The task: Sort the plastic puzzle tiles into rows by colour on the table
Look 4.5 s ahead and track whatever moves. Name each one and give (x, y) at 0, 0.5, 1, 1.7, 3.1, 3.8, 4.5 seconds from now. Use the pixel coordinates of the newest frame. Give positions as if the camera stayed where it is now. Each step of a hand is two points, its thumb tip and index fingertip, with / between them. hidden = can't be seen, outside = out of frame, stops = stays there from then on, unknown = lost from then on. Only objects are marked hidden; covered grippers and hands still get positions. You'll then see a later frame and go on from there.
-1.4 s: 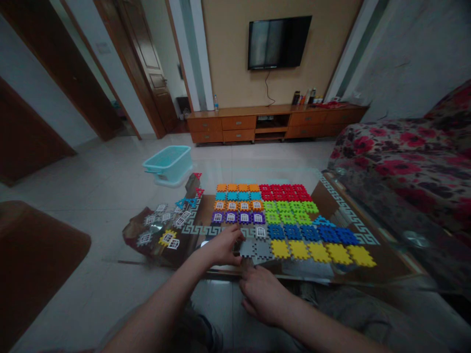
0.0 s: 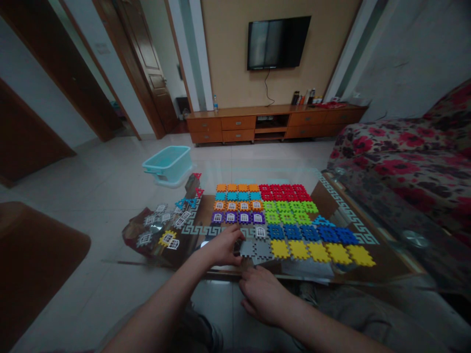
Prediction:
grey puzzle tile with white window: (180, 221) (180, 221) (180, 221) (180, 221) hidden (242, 235) (242, 237)
left hand: (240, 261)/(245, 243) (240, 261)/(245, 242) (240, 261)/(246, 242) (240, 262)/(246, 242) (193, 221)/(190, 209) (241, 235)/(242, 224) (243, 232)/(241, 227)
right hand: (245, 303)/(245, 293) (245, 302)/(245, 292) (244, 302)/(245, 292) (244, 303)/(245, 293) (245, 304)/(246, 295) (251, 239)/(251, 236) (248, 247)/(247, 226)

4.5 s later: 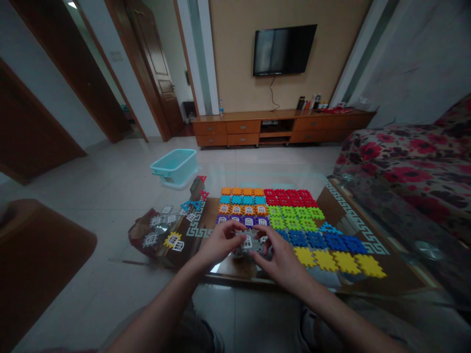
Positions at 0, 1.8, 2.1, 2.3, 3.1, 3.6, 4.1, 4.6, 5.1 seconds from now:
grey puzzle tile with white window: (151, 239) hidden hidden hidden (239, 244) (241, 243) hidden hidden hidden
left hand: (249, 237)/(246, 231) (164, 235)/(157, 230) (173, 226)/(162, 223) (187, 223)/(182, 217) (238, 255)/(245, 225) (243, 256)/(246, 225) (246, 258)/(249, 231) stops
right hand: (254, 252)/(253, 230) (257, 260)/(255, 240) (257, 260)/(255, 239) (257, 259)/(255, 239) (256, 253)/(255, 235) (256, 253)/(254, 236) (255, 256)/(253, 238) (256, 258)/(254, 241) (259, 256)/(257, 238)

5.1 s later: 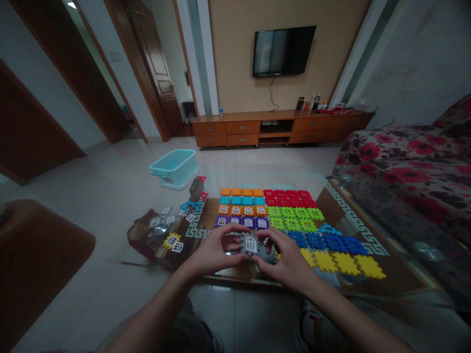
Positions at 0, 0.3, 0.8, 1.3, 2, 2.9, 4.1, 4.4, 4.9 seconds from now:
grey puzzle tile with white window: (251, 244) (251, 244) (252, 246) (254, 242) (250, 245) (249, 243) (258, 233) (256, 235) (252, 247)
left hand: (248, 260)/(248, 233) (249, 261)/(249, 233) (250, 262)/(249, 232) (251, 247)/(249, 252) (259, 250)/(258, 252) (257, 247)/(258, 249) (246, 246)/(244, 242) (247, 246)/(247, 248) (247, 263)/(254, 237)
right hand: (258, 257)/(256, 239) (258, 257)/(256, 239) (258, 258)/(256, 238) (262, 253)/(260, 234) (261, 258)/(255, 238) (260, 257)/(255, 235) (264, 244)/(267, 227) (263, 246)/(265, 229) (262, 258)/(257, 239)

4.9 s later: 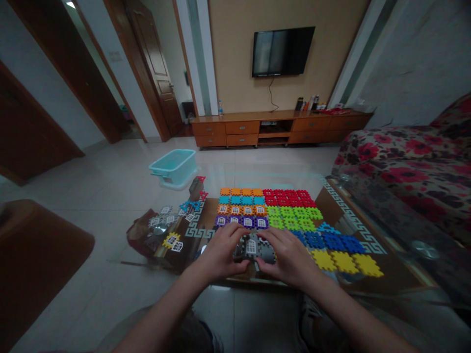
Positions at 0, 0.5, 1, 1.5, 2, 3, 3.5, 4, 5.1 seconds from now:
grey puzzle tile with white window: (251, 246) (249, 251) (248, 251) (242, 244) (237, 237) hidden (235, 239) hidden (238, 235)
left hand: (246, 262)/(253, 236) (247, 264)/(252, 243) (241, 262)/(246, 243) (234, 255)/(241, 237) (231, 247)/(236, 231) unknown
right hand: (261, 257)/(256, 238) (259, 262)/(254, 242) (260, 261)/(254, 241) (260, 254)/(256, 236) (264, 248)/(259, 235) (262, 252)/(259, 243) (263, 252)/(260, 243) (264, 253)/(260, 245) (264, 253)/(261, 248)

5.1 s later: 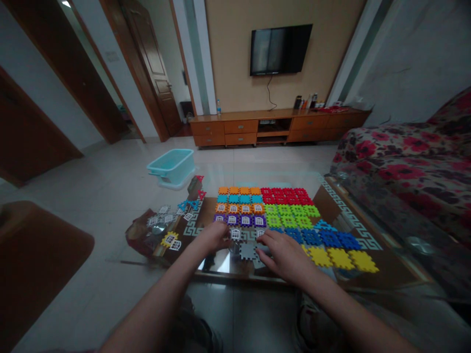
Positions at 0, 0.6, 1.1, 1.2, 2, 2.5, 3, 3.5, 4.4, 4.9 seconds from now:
grey puzzle tile with white window: (235, 233) (241, 234) (242, 234) (242, 234) stops
left hand: (229, 242)/(226, 242) (234, 242)/(232, 241) (234, 242)/(234, 240) (234, 242)/(235, 240) (234, 240)/(237, 242) (234, 240)/(239, 241) (235, 240)/(240, 239) (235, 239)/(239, 240) stops
right hand: (261, 251)/(258, 245) (261, 251)/(259, 246) (261, 251)/(259, 247) (261, 252)/(259, 247) (263, 247)/(259, 241) (261, 249)/(251, 237) stops

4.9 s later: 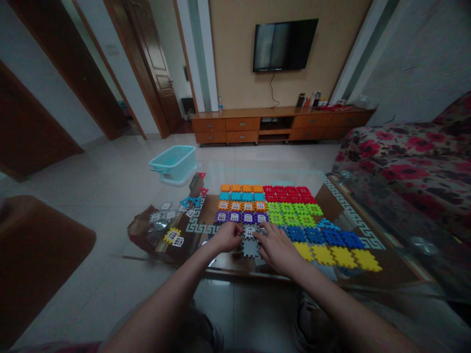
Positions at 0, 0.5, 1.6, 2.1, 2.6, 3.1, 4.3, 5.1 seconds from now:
grey puzzle tile with white window: (170, 215) (170, 215) (170, 215) (170, 215) (170, 215) (170, 215) hidden (221, 219)
left hand: (237, 240)/(241, 240) (236, 241)/(241, 238) (237, 239)/(241, 237) (236, 240)/(240, 237) (237, 240)/(240, 238) (225, 224)/(227, 222) (177, 217)/(170, 207) (229, 220)/(229, 215)
right hand: (263, 248)/(254, 235) (263, 248)/(253, 235) (265, 241)/(258, 231) (265, 242)/(257, 233) (265, 242)/(257, 232) (260, 246)/(252, 240) (260, 253)/(250, 246) (258, 246)/(249, 237)

